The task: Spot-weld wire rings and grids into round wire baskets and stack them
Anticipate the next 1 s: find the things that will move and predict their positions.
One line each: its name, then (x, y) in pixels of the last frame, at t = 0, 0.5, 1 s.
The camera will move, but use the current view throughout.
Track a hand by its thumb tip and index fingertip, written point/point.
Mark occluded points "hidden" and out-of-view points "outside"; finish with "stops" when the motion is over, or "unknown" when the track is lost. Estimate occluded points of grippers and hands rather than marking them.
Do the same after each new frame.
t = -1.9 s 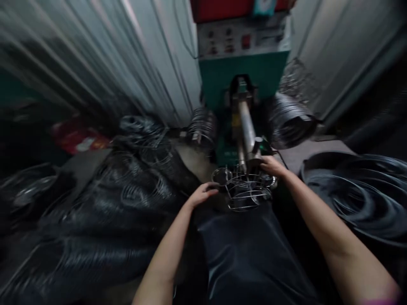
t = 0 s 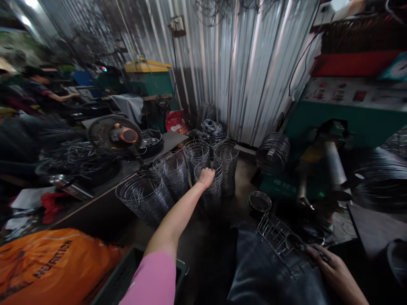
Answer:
round wire basket frame: (284, 245) (284, 247) (289, 262)
left hand: (212, 174)/(213, 174) (209, 178)/(210, 179) (213, 184)/(211, 181)
right hand: (307, 251)/(302, 248) (304, 251)/(299, 248) (318, 273)/(312, 274)

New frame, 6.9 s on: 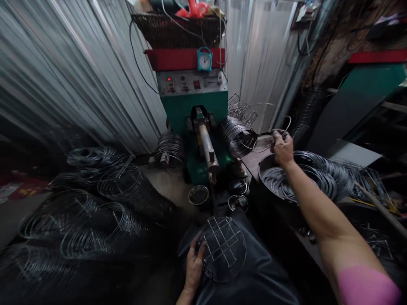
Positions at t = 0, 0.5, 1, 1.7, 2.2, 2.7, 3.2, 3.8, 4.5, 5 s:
plain wire ring: (239, 169) (231, 201) (218, 249) (219, 251) (219, 251) (220, 253) (221, 254) (221, 250) stops
left hand: (204, 242)/(202, 232) (203, 236)/(203, 227) (183, 241)/(193, 234) (196, 250)/(197, 240) (197, 262)/(196, 245) (213, 292)/(195, 244) (213, 287)/(195, 244) (207, 284)/(195, 243) (197, 244)/(198, 234) (201, 249)/(200, 234)

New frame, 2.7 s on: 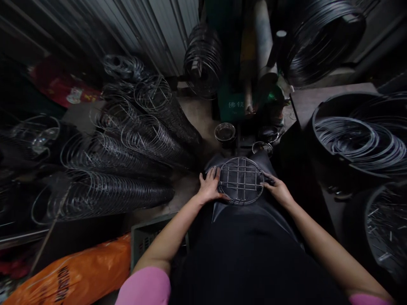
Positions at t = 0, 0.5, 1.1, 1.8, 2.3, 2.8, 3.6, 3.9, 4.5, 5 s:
wire ring with crossbars: hidden hidden hidden hidden hidden hidden hidden (208, 77) (174, 91) (243, 163)
left hand: (230, 200)/(221, 168) (231, 198)/(221, 168) (227, 195)/(220, 168) (224, 168)/(225, 161) (226, 172)/(227, 162) (228, 193)/(224, 165) (221, 138)/(215, 125) (228, 94)/(207, 89) (171, 96)/(173, 92) (230, 171)/(231, 161)
right hand: (261, 183)/(260, 172) (261, 181)/(259, 172) (261, 176)/(260, 168) (262, 173)/(262, 168) (264, 171)/(262, 166) (263, 175)/(261, 167) (265, 175)/(261, 166) unknown

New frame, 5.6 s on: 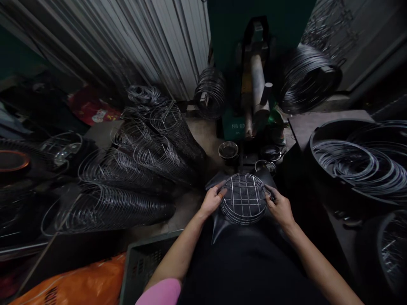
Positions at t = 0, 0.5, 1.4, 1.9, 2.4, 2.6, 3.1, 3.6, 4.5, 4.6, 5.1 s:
round wire basket frame: (244, 198) (243, 198) (244, 200) (245, 199) (238, 210) (240, 214) (251, 173) (252, 169) (252, 168) (251, 166) (252, 160)
left hand: (227, 189)/(227, 181) (229, 196)/(226, 182) (237, 168)/(234, 162) (244, 182)/(246, 179) (230, 198)/(236, 177) (234, 205)/(236, 178) (244, 182)/(243, 156) (242, 180)/(250, 158) (244, 176)/(246, 154) (244, 174)/(246, 152) (244, 168)/(246, 147)
right hand: (266, 193)/(262, 185) (264, 198)/(263, 188) (270, 180)/(270, 176) (283, 183)/(281, 181) (285, 189)/(283, 184) (280, 198)/(277, 194) (279, 196)/(279, 187) (260, 172)/(261, 170) (257, 176)/(249, 169) (259, 175)/(248, 167) (260, 167)/(248, 162)

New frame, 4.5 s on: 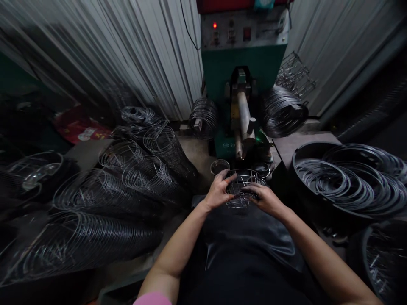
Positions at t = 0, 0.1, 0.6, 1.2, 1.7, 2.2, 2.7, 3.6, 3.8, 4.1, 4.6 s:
round wire basket frame: (242, 188) (241, 187) (242, 181) (242, 174) (240, 170) (238, 173) (240, 172) (239, 166) (240, 164) (244, 165) (239, 191)
left hand: (236, 196)/(237, 174) (236, 195)/(236, 173) (236, 188)/(236, 168) (235, 177)/(237, 159) (228, 177)/(226, 153) (224, 182)/(220, 162) (225, 180)/(219, 163) (226, 171)/(220, 157) (226, 170)/(220, 156) (227, 172)/(220, 157) (227, 193)/(230, 171)
right hand: (248, 196)/(240, 189) (250, 195)/(239, 188) (250, 187)/(239, 182) (249, 178)/(240, 173) (249, 174)/(241, 170) (247, 173)/(240, 170) (248, 173)/(240, 170) (251, 163)/(248, 162) (250, 161)/(247, 160) (260, 175)/(261, 173) (282, 196)/(283, 195)

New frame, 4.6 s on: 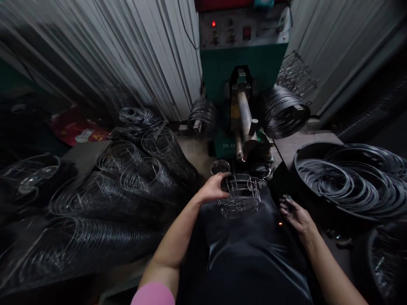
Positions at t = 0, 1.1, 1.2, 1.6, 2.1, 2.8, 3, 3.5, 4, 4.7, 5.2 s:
round wire basket frame: (240, 195) (240, 210) (240, 209) (242, 210) (251, 223) (252, 229) (249, 227) (243, 189) (241, 185) (242, 179) (240, 176)
left hand: (229, 197)/(231, 174) (223, 205)/(223, 204) (224, 206)/(223, 205) (224, 207)/(221, 194) (234, 228)/(234, 201) (236, 236)/(237, 208) (234, 228)/(232, 207) (232, 192)/(234, 175) (231, 187)/(232, 170) (231, 180)/(232, 164) (232, 175)/(232, 157)
right hand: (284, 200)/(285, 198) (258, 219)/(264, 233) (255, 220)/(263, 232) (271, 229)/(272, 228) (284, 213)/(282, 206) (282, 214)/(282, 210) (279, 223)/(279, 222) (256, 196)/(252, 191) (248, 193)/(240, 188) (252, 186)/(242, 183) (253, 178)/(242, 175)

